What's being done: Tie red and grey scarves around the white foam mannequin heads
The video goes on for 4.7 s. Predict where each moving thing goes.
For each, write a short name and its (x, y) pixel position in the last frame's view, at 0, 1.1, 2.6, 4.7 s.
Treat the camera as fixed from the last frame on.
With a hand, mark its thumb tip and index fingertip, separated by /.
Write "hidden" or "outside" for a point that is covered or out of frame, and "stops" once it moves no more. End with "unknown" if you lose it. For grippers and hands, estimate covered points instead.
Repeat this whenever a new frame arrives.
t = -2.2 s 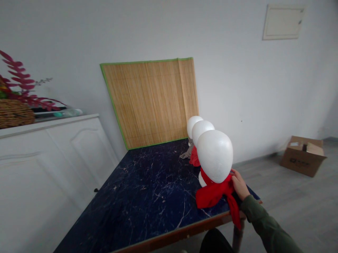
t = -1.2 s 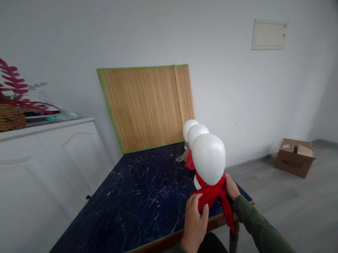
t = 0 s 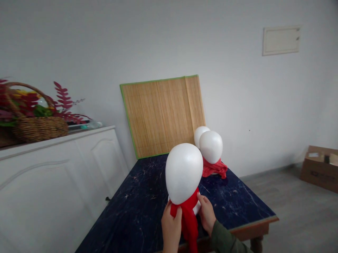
white foam mannequin head: (184, 176) (190, 170) (173, 173) (134, 162)
deep red scarf: (186, 213) (167, 199) (200, 213) (192, 194)
left hand: (178, 206)/(176, 198) (140, 178)/(141, 179) (164, 199)/(163, 196) (153, 194)/(149, 191)
right hand: (198, 195)/(198, 199) (200, 187)/(198, 189) (198, 189)/(197, 193) (190, 195)/(191, 190)

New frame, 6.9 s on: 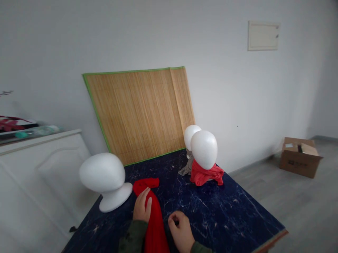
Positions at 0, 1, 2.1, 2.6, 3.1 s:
deep red scarf: (154, 216) (145, 225) (158, 213) stops
coral red scarf: (206, 175) (199, 174) (196, 176) (186, 173) (183, 178)
left hand: (150, 198)/(151, 189) (148, 227)/(149, 218) (193, 184)/(191, 183) (170, 179)/(167, 179) (169, 189)/(164, 184)
right hand: (171, 219)/(168, 221) (198, 190)/(197, 186) (205, 178)/(203, 172) (226, 166)/(220, 164) (205, 171)/(216, 159)

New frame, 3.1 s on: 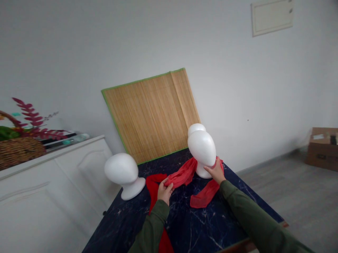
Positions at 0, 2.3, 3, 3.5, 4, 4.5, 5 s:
white foam mannequin head: (202, 151) (73, 242) (99, 201) (102, 198) stops
coral red scarf: (185, 174) (163, 211) (158, 215) (159, 215) (158, 207) (159, 203) (159, 203)
left hand: (172, 183)/(168, 179) (128, 244)/(129, 234) (116, 219)/(98, 221) (120, 216)/(100, 218) (155, 216)/(158, 207) (194, 197)/(196, 190) (195, 202)/(197, 192)
right hand: (205, 167)/(217, 155) outside/(125, 231) (173, 243)/(175, 234) (175, 224)/(176, 214) outside/(156, 242) (216, 172)/(215, 168) (200, 157)/(204, 156)

